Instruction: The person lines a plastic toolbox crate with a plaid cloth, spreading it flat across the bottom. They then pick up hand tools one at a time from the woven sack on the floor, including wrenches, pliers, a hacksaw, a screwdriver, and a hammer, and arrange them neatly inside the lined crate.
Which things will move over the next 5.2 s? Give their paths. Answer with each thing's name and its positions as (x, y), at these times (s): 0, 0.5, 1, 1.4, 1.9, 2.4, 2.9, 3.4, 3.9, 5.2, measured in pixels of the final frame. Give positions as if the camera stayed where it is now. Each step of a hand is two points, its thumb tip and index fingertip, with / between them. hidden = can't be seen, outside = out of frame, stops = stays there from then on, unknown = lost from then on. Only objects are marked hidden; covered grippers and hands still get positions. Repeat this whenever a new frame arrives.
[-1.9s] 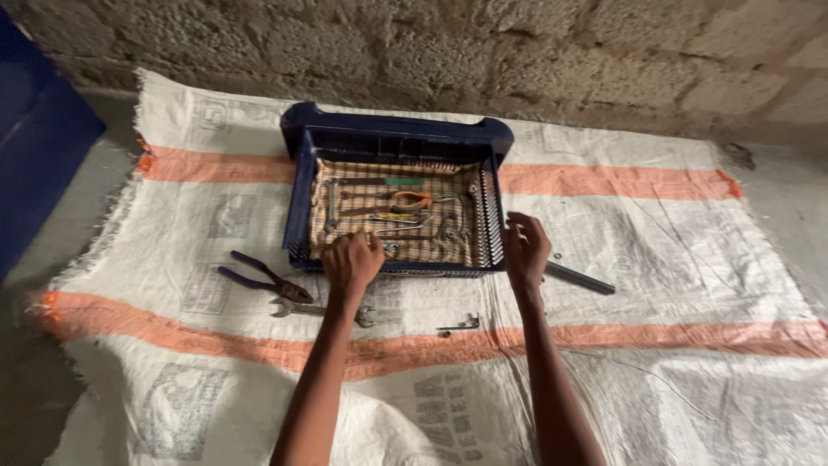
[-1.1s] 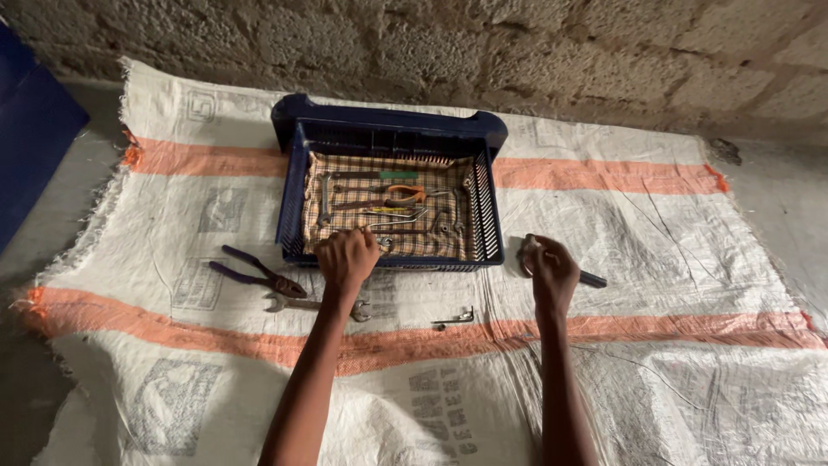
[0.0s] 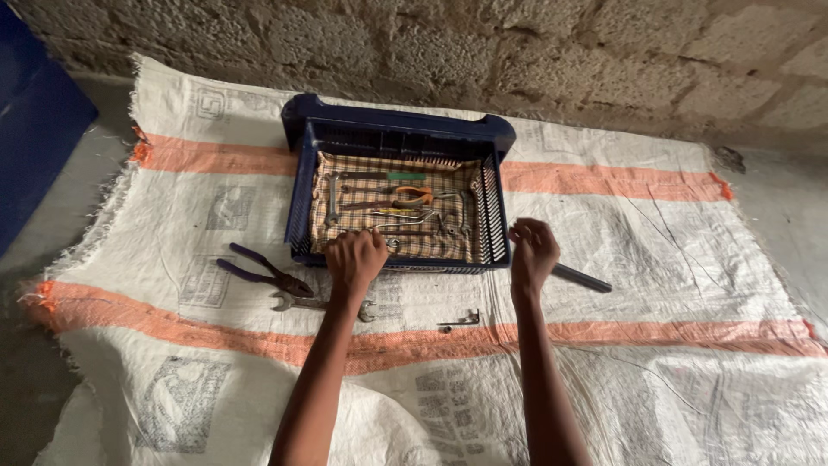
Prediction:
black hex key: (459, 324) (460, 325) (454, 304) (487, 253) (459, 201) (435, 180) (446, 186) stops
right hand: (519, 228)/(515, 223) (477, 310)/(482, 310) (468, 298)/(469, 298) (495, 247)/(492, 247) (480, 187)/(479, 192) (458, 180)/(457, 185) (481, 188)/(472, 180) (515, 278)/(513, 275) (454, 307)/(454, 307) (462, 212)/(457, 203)

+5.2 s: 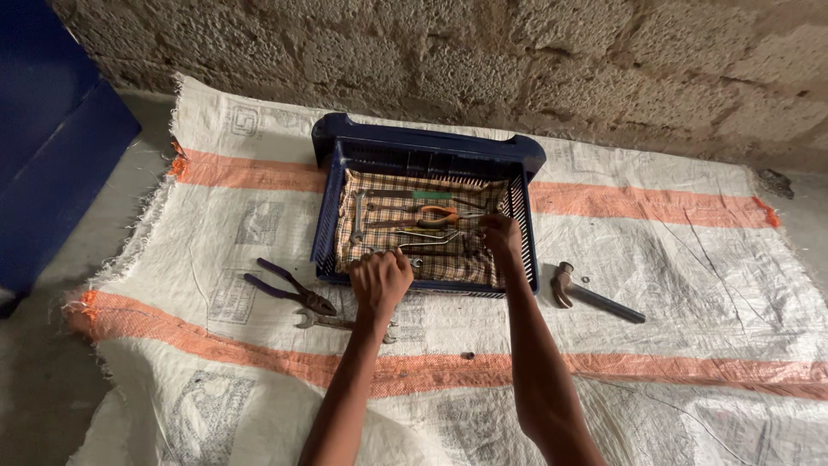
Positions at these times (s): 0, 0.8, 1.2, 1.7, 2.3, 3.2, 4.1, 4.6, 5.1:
small dark nut: (468, 355) (468, 355) (460, 351) (499, 257) hidden hidden hidden hidden hidden
small metal washer: (585, 280) (585, 280) (585, 280) (585, 280) (585, 280) hidden hidden (577, 236) hidden
right hand: (486, 229)/(481, 219) (478, 315)/(488, 317) (458, 342)/(460, 347) (501, 256)/(501, 248) (463, 234)/(459, 247) (591, 275)/(591, 267) (586, 279)/(591, 280) (576, 237)/(577, 235) (475, 223)/(473, 218)

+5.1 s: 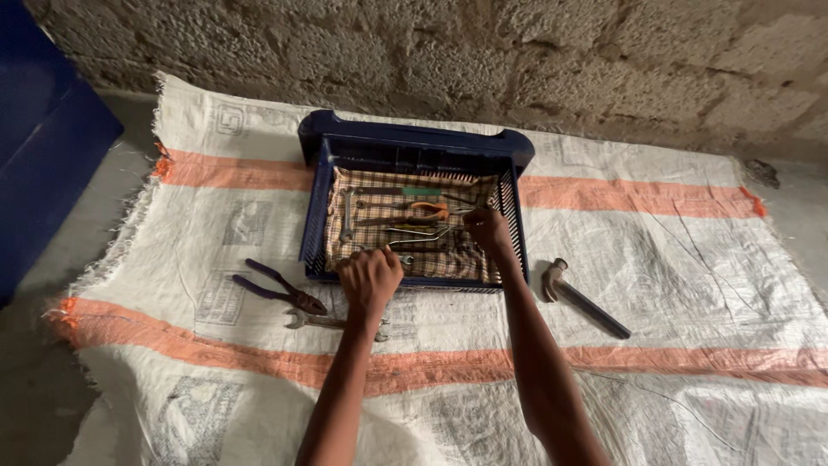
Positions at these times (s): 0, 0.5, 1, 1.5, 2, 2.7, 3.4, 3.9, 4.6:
claw hammer with dark handle: (585, 303) (585, 303) (585, 303) (581, 294) (556, 229) (479, 218) (475, 232) (438, 206) (381, 220)
left hand: (383, 247)/(378, 274) (385, 246)/(381, 274) (387, 247)/(383, 275) (388, 248)/(382, 277) (386, 247)/(382, 277) (383, 250)/(382, 277) (385, 249)/(383, 276) (384, 249)/(375, 255) (367, 245)/(350, 215)
right hand: (466, 222)/(464, 216) (483, 225)/(468, 213) (561, 261)/(564, 247) (567, 273)/(568, 284) (547, 216)/(548, 213) (473, 207)/(469, 208) (467, 227)/(475, 216) (437, 202)/(445, 185) (377, 225)/(386, 219)

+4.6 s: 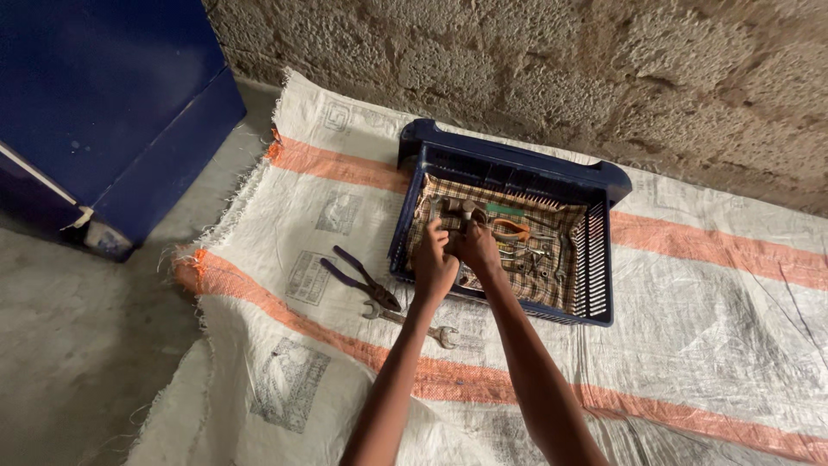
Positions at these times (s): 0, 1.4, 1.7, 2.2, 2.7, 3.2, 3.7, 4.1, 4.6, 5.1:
large open-end wrench: (406, 322) (461, 324) (538, 281) (535, 275) (532, 284) (536, 287) (537, 285) (537, 280) (538, 283) (525, 279)
left hand: (450, 251)/(439, 220) (441, 335)/(432, 322) (492, 280)/(490, 264) (495, 265)/(492, 255) (484, 269)/(493, 258) (480, 260)/(479, 265) (483, 260)/(482, 265) (482, 262)/(481, 267) (489, 267)/(488, 269) (355, 248)/(343, 229)
right hand: (457, 234)/(467, 230) (494, 321)/(491, 314) (579, 289)/(582, 277) (557, 281)/(559, 283) (546, 290)/(563, 295) (546, 291)/(562, 294) (537, 283)/(549, 292) (535, 282)/(544, 289) (536, 280)/(544, 286) (508, 249)/(505, 253)

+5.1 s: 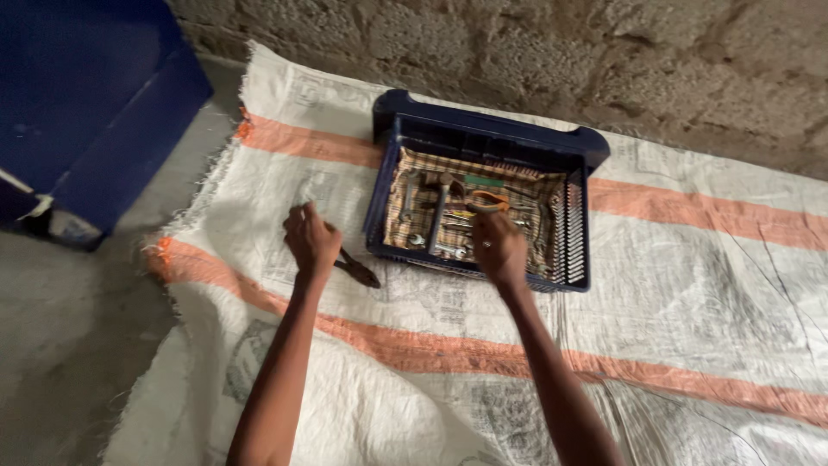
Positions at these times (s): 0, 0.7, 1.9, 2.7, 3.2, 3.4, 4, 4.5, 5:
blue-handled pliers: (349, 265) (349, 259) (419, 193) (416, 202) (413, 202) (407, 199) (400, 195) (395, 190) (398, 187)
left hand: (328, 226)/(314, 207) (326, 230)/(311, 209) (418, 194)/(411, 170) (406, 217)/(407, 194) (407, 217)/(411, 204) (407, 218)/(410, 213) (403, 209)/(404, 206) (400, 210)/(401, 209) (397, 208)/(397, 200)
right hand: (479, 220)/(477, 224) (360, 281)/(370, 255) (422, 208)/(419, 205) (411, 221)/(413, 214) (412, 223)/(410, 211) (411, 223)/(409, 202) (412, 222)/(407, 201) (415, 220)/(399, 196) (420, 199)/(428, 188)

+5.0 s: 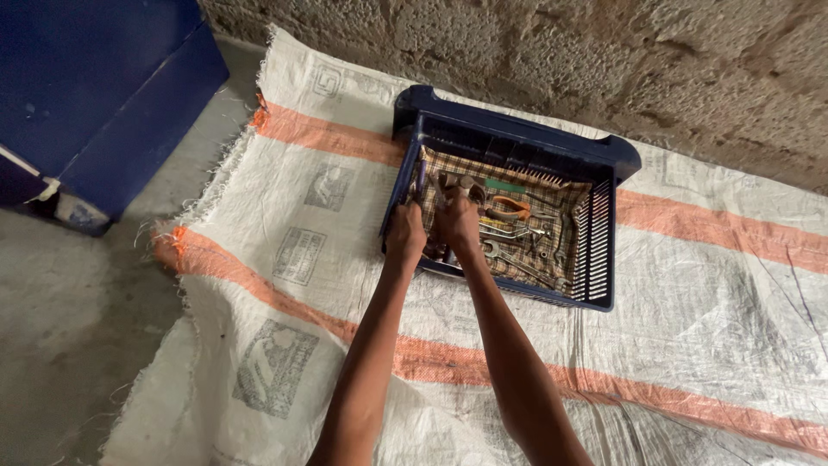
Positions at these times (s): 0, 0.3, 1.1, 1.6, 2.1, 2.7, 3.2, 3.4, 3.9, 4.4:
claw hammer with dark handle: (474, 193) (474, 193) (474, 193) (474, 193) (474, 193) (474, 193) (481, 218) (477, 214) stops
blue-handled pliers: (419, 192) (425, 193) (440, 187) (437, 180) stops
left hand: (416, 212)/(416, 203) (419, 215)/(418, 212) (422, 198)/(420, 200) (425, 197)/(426, 202) (447, 243)/(446, 241) (422, 236)/(423, 234) (415, 231)/(415, 213) (416, 230)/(416, 213) (421, 219)/(421, 220) (419, 209)/(419, 214)
right hand: (440, 204)/(449, 192) (493, 211)/(488, 214) (516, 237)/(506, 244) (520, 238)/(511, 232) (530, 235)/(527, 230) (497, 233)/(496, 227) (454, 237)/(454, 219) (459, 241)/(458, 215) (455, 236)/(454, 230) (458, 238)/(457, 237)

